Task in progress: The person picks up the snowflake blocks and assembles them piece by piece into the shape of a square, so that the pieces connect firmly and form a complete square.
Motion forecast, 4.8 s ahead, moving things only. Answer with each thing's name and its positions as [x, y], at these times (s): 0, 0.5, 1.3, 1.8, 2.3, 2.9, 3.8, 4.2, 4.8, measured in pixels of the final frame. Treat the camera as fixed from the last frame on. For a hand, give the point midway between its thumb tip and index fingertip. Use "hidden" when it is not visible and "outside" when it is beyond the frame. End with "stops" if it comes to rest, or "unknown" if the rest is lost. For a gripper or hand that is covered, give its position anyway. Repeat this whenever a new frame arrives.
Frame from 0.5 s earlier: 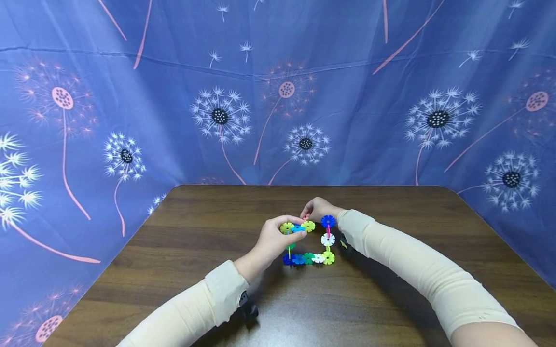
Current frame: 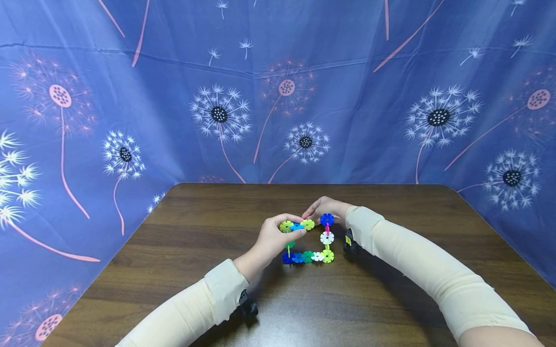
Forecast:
red snowflake block: [306, 218] [313, 215] [318, 226] [316, 226] [315, 226] [313, 229] [312, 225] [313, 226] [316, 226]
right hand: [312, 222] [317, 213] [321, 224] [320, 226] [317, 225] [316, 224] [333, 228] stops

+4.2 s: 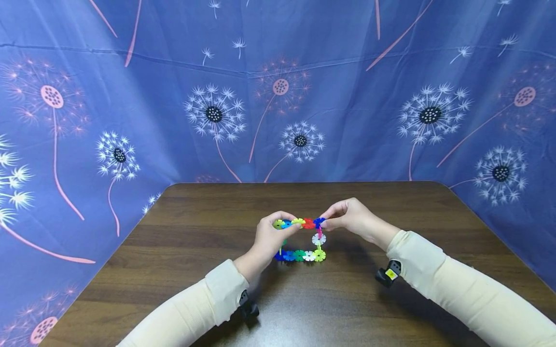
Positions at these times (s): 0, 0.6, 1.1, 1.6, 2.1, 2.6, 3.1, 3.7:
square frame of colorful snowflake blocks: [300, 240] [302, 239] [305, 239] [306, 245] [306, 246] [306, 231] [306, 221] [305, 221]
red snowflake block: [308, 224] [311, 224] [314, 221] [314, 226] [314, 226] [314, 215] [312, 208] [312, 208]
left hand: [304, 224] [307, 224] [295, 234] [295, 245] [293, 241] [294, 226] [294, 220] [291, 219]
right hand: [327, 225] [327, 224] [329, 221] [328, 228] [331, 236] [329, 222] [326, 212] [325, 213]

